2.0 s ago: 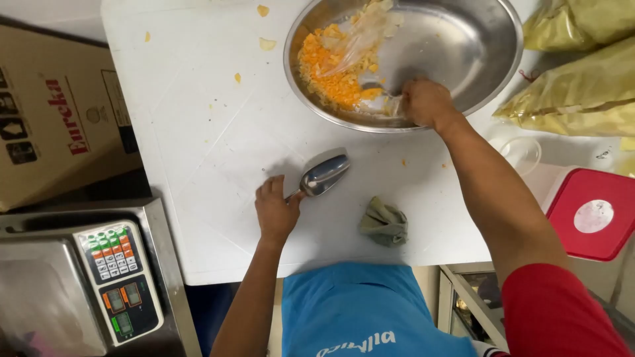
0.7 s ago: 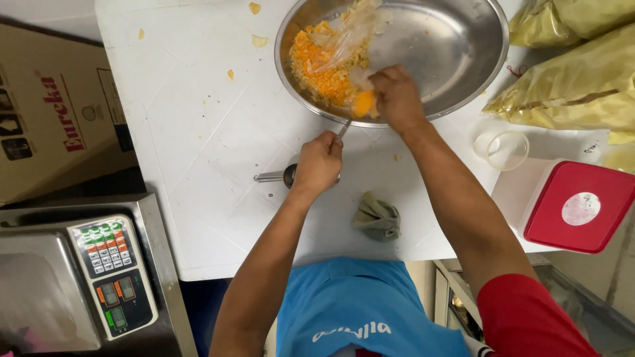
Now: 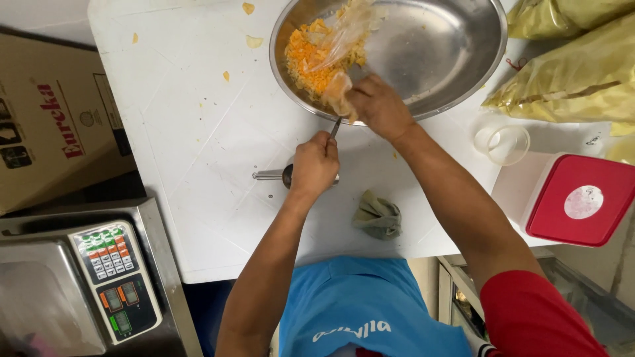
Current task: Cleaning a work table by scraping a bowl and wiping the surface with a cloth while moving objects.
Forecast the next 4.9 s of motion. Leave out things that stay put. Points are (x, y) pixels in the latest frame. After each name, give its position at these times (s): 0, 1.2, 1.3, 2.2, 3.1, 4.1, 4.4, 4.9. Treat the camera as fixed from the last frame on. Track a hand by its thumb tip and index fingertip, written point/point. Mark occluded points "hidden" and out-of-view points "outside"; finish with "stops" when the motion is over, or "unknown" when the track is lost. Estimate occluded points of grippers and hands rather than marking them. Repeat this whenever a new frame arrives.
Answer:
metal spoon: (336, 125) (334, 117) (332, 116) (335, 124) (326, 130) (324, 136) (322, 134) (322, 131)
small clear plastic bag with orange residue: (340, 90) (356, 89) (350, 88) (352, 91) (339, 108) (332, 113) (327, 106) (333, 92)
left hand: (328, 142)/(328, 157) (323, 134)/(331, 139) (325, 134)/(331, 137) (326, 146)/(331, 152) (319, 150)/(322, 152) (316, 158)/(322, 161) (314, 154)/(319, 161) (313, 151)/(318, 152)
right hand: (352, 97)/(348, 96) (371, 83)/(369, 75) (348, 104)/(344, 94) (360, 88)/(362, 93) (343, 110)/(335, 104) (334, 115)/(328, 120) (330, 115)/(325, 115) (341, 107)/(337, 103)

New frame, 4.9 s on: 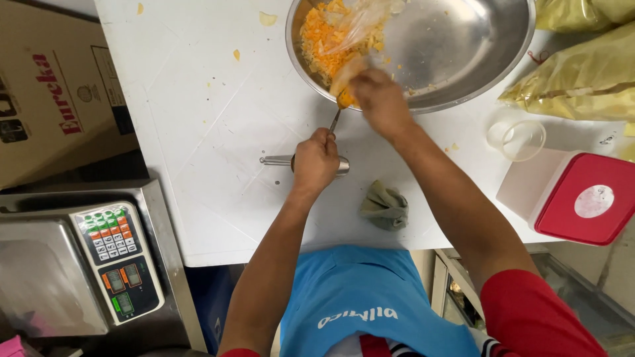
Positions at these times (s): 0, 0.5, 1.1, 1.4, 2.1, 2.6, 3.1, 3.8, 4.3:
metal scoop: (295, 163) (295, 163) (295, 163) (295, 163) (321, 157) (359, 135) (369, 106) (372, 81) (367, 83)
metal spoon: (336, 118) (335, 115) (333, 113) (308, 110) (244, 159) (279, 131) (333, 104) (335, 89) (336, 91)
small clear plastic bag with orange residue: (347, 77) (361, 73) (394, 43) (415, 64) stops
left hand: (326, 138)/(331, 140) (324, 140)/(327, 149) (321, 148)/(320, 159) (295, 146)/(295, 156) (245, 192)/(256, 199) (274, 164)/(286, 168) (327, 129)/(330, 135) (331, 115)/(331, 121) (329, 110)/(335, 120)
right hand: (356, 93)/(352, 89) (357, 102)/(362, 75) (401, 45)/(402, 40) (416, 75)/(438, 50) (298, 152)/(283, 170) (369, 163)/(370, 177) (389, 143)/(394, 131) (387, 115)/(394, 115) (381, 123)/(390, 114)

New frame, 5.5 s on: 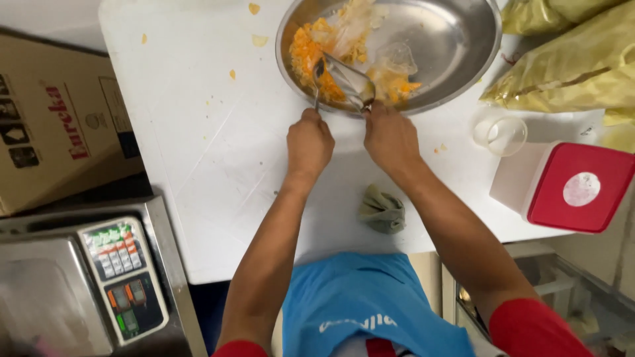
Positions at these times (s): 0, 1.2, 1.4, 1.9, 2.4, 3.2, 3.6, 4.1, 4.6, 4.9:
metal scoop: (351, 82) (385, 81) (377, 94) (357, 111) (353, 104) (351, 100) (374, 83) (373, 98) (355, 110) (362, 99)
metal spoon: (317, 91) (317, 89) (323, 87) (324, 96) (319, 97) (320, 102) (332, 109) (323, 98) stops
left hand: (316, 122)/(320, 128) (313, 121)/(316, 125) (315, 123)/(317, 121) (313, 121)/(317, 127) (310, 123)/(317, 132) (314, 126)/(323, 136) (322, 133)/(329, 141) (312, 126)/(319, 135) stops
right hand: (370, 116)/(375, 110) (399, 117)/(404, 116) (395, 121)/(398, 127) (379, 133)/(367, 149) (373, 125)/(362, 140) (370, 118)/(358, 132) (385, 106)/(371, 120) (398, 123)/(399, 138) (372, 140)/(377, 133) (378, 128)/(386, 116)

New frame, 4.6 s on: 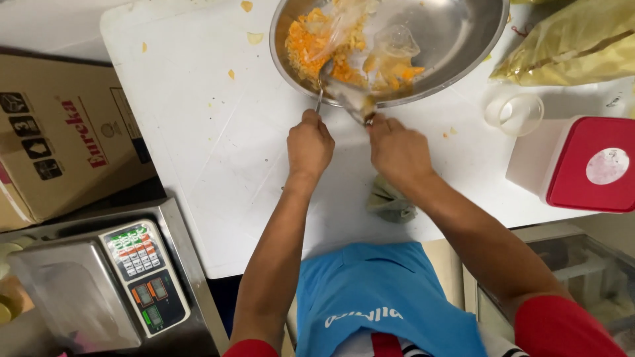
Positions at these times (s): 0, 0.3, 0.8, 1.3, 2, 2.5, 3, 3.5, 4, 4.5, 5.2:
metal scoop: (353, 100) (360, 89) (360, 84) (359, 80) (370, 66) (356, 90) (383, 64) (357, 101) (354, 91) (354, 108) (358, 105)
metal spoon: (321, 90) (319, 91) (320, 89) (315, 91) (335, 87) (322, 88) (330, 86) (324, 88) (321, 93) (325, 98) (327, 99)
left hand: (315, 125)/(319, 127) (313, 122)/(318, 128) (311, 117)/(318, 127) (307, 114)/(316, 125) (330, 117)/(336, 126) (320, 115)/(324, 122) (324, 122)/(331, 128) (317, 122)/(324, 124) (316, 123)/(324, 127) (318, 124)/(326, 130) (318, 126)/(328, 133)
right hand: (372, 131)/(378, 123) (378, 117)/(386, 104) (387, 118)/(390, 98) (382, 109)/(387, 93) (390, 103)/(392, 82) (380, 135)/(380, 123) (395, 95)/(403, 93) (379, 127)/(369, 138) (372, 118)/(362, 128) (372, 135)/(362, 146) (376, 134)/(368, 153)

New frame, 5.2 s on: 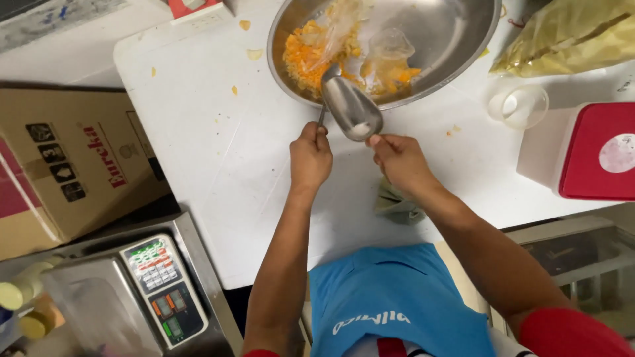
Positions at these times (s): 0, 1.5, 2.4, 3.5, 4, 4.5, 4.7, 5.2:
metal scoop: (353, 109) (362, 73) (356, 111) (354, 102) (382, 69) (383, 80) (364, 106) (391, 62)
metal spoon: (323, 105) (355, 122) (322, 95) (323, 106) (333, 116) (323, 115) (326, 111) (315, 97)
left hand: (317, 132)/(327, 138) (345, 148)/(349, 150) (319, 135)/(320, 126) (323, 142)/(326, 137) (326, 152)/(330, 150) (316, 144)/(326, 147) (320, 142)/(332, 145) (307, 132)/(309, 132)
right hand: (373, 135)/(367, 155) (378, 100)/(366, 110) (375, 137)/(364, 148) (369, 129)/(359, 139) (394, 99)/(386, 114) (401, 112)/(397, 126) (388, 135)/(383, 147) (411, 99)/(415, 94)

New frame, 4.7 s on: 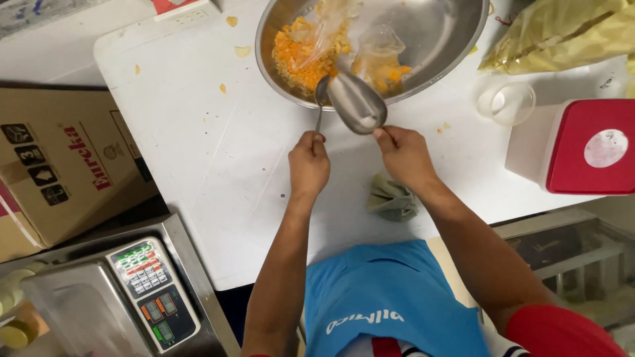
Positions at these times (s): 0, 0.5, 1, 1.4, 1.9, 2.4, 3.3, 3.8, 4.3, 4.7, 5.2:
metal scoop: (358, 103) (386, 59) (376, 60) (355, 68) (359, 60) (340, 60) (350, 60) (329, 73) (394, 58) (386, 65) (389, 89)
metal spoon: (320, 109) (308, 94) (313, 104) (311, 104) (317, 103) (315, 105) (318, 108) (314, 105) (317, 109) (302, 137) (171, 251)
left hand: (314, 140)/(326, 143) (301, 130)/(303, 130) (303, 128)/(302, 138) (303, 131)/(301, 135) (306, 131)/(309, 138) (304, 130)/(305, 137) (303, 133)/(301, 143) (301, 128)/(300, 138) (308, 134)/(317, 145) (300, 164)/(314, 173) (191, 268)/(200, 258)
right hand: (383, 133)/(378, 145) (405, 96)/(410, 92) (397, 92)/(405, 74) (380, 102)/(387, 83) (386, 89)/(388, 71) (380, 97)/(377, 81) (384, 91)/(384, 71) (372, 104)/(369, 85) (411, 99)/(405, 100) (406, 102)/(409, 91) (413, 116)/(411, 130)

